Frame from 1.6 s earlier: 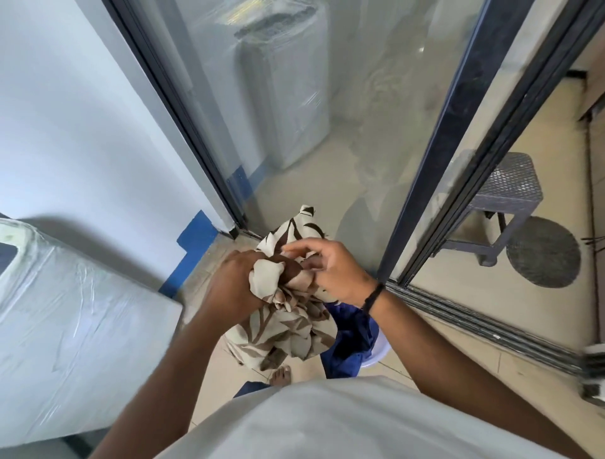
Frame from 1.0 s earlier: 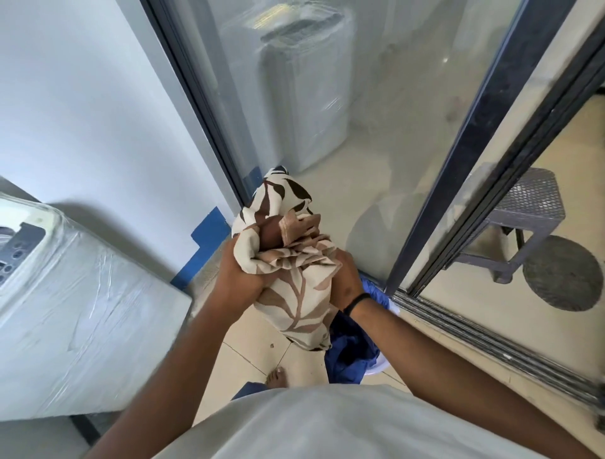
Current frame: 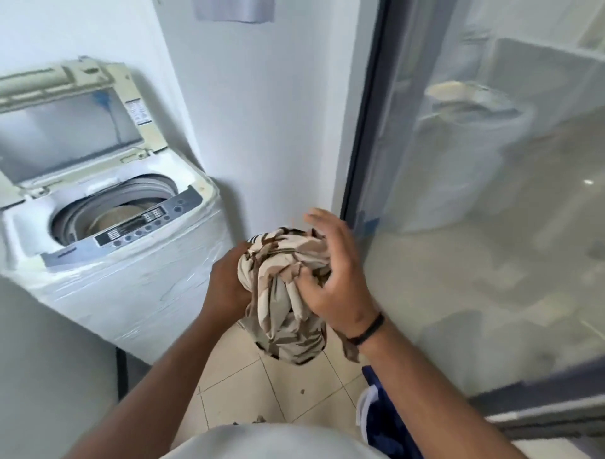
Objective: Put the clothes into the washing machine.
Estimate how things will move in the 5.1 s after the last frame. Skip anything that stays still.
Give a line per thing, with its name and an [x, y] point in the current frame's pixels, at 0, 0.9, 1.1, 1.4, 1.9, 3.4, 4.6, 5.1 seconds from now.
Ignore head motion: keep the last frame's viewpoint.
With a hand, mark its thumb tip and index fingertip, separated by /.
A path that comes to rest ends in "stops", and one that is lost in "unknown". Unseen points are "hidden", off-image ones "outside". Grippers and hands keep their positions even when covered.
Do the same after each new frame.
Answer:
brown and cream leaf-patterned cloth: [286, 292] [152, 219] [155, 199] [152, 168] [78, 99] [82, 168] [111, 202] [103, 208]
left hand: [275, 272]/[268, 262] [170, 251]/[162, 244] [178, 225]/[168, 216] [156, 188]/[145, 179] [80, 140]/[36, 82] [88, 182]/[101, 203] [129, 233]/[117, 209] [110, 216]/[111, 216]
right hand: [309, 267]/[305, 220] [177, 197]/[172, 179] [168, 257]/[173, 184] [171, 214]/[176, 169] [94, 153]/[114, 122] [113, 180]/[120, 164] [149, 236]/[123, 218] [133, 244]/[135, 248]

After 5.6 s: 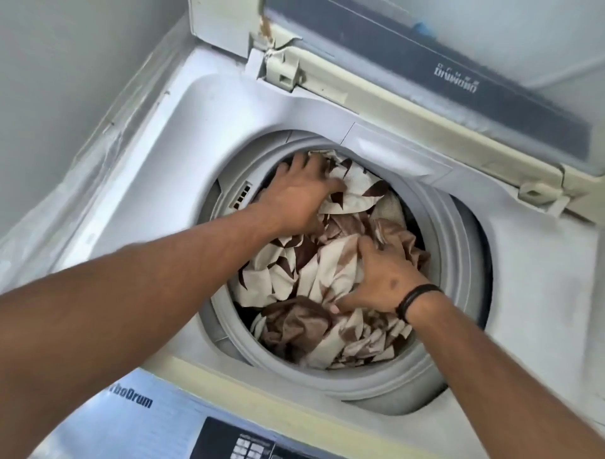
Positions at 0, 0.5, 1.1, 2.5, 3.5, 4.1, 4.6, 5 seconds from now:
brown and cream leaf-patterned cloth: [326, 265] [344, 249] [333, 282] outside hidden hidden hidden hidden
left hand: [325, 235]/[344, 185] [317, 234]/[348, 194] [325, 242]/[340, 203] outside unknown
right hand: [334, 308]/[349, 255] [298, 300]/[296, 284] [339, 258]/[348, 215] outside outside outside outside outside

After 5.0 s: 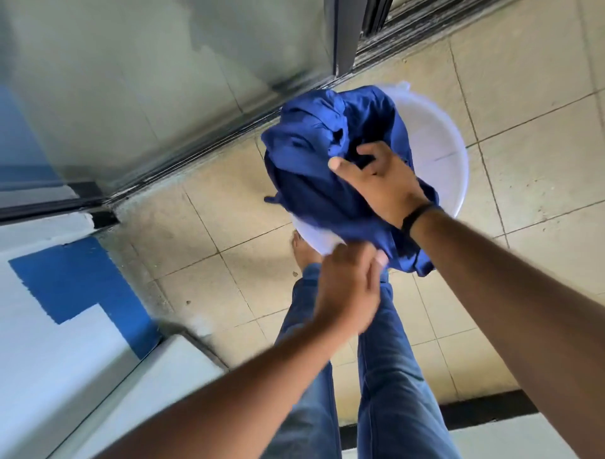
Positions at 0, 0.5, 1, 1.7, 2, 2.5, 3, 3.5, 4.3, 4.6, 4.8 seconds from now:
blue curtain with eyelets: [340, 175] [356, 201] [341, 207] [362, 248] [363, 243] [357, 376] hidden hidden hidden hidden hidden
left hand: [373, 253]/[372, 266] [333, 226]/[329, 231] [360, 233]/[352, 253] [339, 207]/[305, 188] [343, 228]/[333, 234] unknown
right hand: [333, 158]/[352, 156] [359, 250]/[368, 260] [355, 195]/[366, 195] [330, 308]/[341, 317] [342, 320]/[351, 329] [369, 333]/[390, 376] unknown

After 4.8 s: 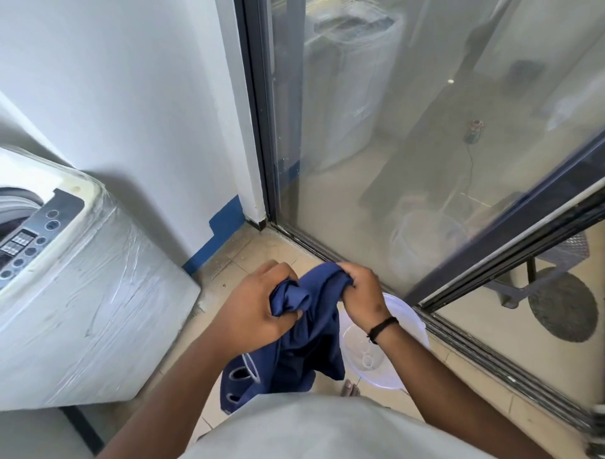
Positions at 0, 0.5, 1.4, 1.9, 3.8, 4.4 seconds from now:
blue curtain with eyelets: [295, 331] [295, 304] [287, 293] [288, 283] [266, 303] [274, 294]
left hand: [297, 311]/[297, 285] [302, 276]/[287, 255] [284, 274]/[272, 263] [301, 289]/[277, 214] [232, 292]/[282, 260] [278, 291]/[283, 243]
right hand: [340, 285]/[326, 281] [320, 314]/[306, 291] [327, 281]/[311, 231] [308, 248]/[328, 260] [315, 274]/[314, 281] [294, 263]/[267, 249]

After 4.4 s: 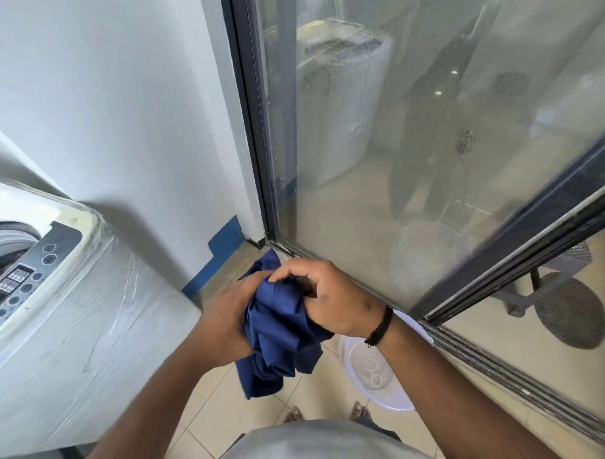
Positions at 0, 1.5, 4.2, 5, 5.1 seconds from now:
blue curtain with eyelets: [279, 326] [288, 285] outside outside outside
left hand: [282, 323]/[286, 272] [250, 317]/[274, 339] outside outside outside
right hand: [298, 294]/[270, 280] [337, 298]/[335, 278] outside outside outside

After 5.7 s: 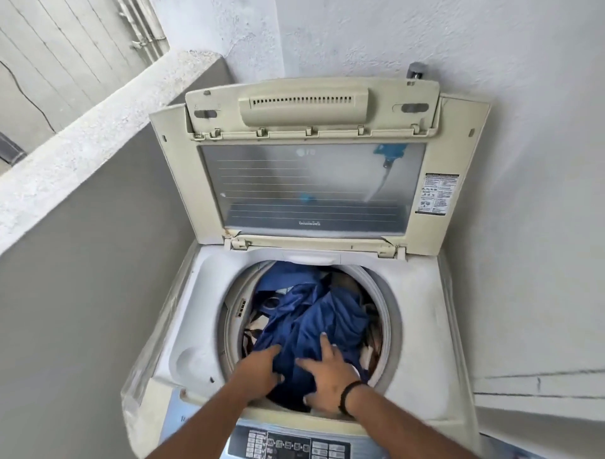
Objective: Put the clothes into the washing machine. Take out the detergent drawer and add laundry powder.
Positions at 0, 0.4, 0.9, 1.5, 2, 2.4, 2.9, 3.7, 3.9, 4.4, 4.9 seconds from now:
blue curtain with eyelets: [307, 326] [311, 328] [308, 321] [307, 336] [307, 338] [306, 321] [309, 341] stops
left hand: [282, 382]/[284, 360] [298, 334]/[278, 344] [308, 313]/[303, 296] [303, 361]/[303, 303] [320, 333]/[314, 290] [266, 275]/[269, 283] [312, 297]/[317, 280] [279, 259]/[286, 262] [285, 254]/[291, 258] [291, 257]/[298, 259] [292, 254]/[301, 258]
right hand: [307, 396]/[298, 355] [323, 382]/[312, 334] [343, 309]/[336, 300] [306, 307]/[317, 285] [333, 299]/[316, 290] [335, 305]/[330, 313] [308, 366]/[316, 345] [325, 253]/[332, 257] [336, 251]/[337, 257] [340, 251]/[339, 259] [337, 253]/[339, 263]

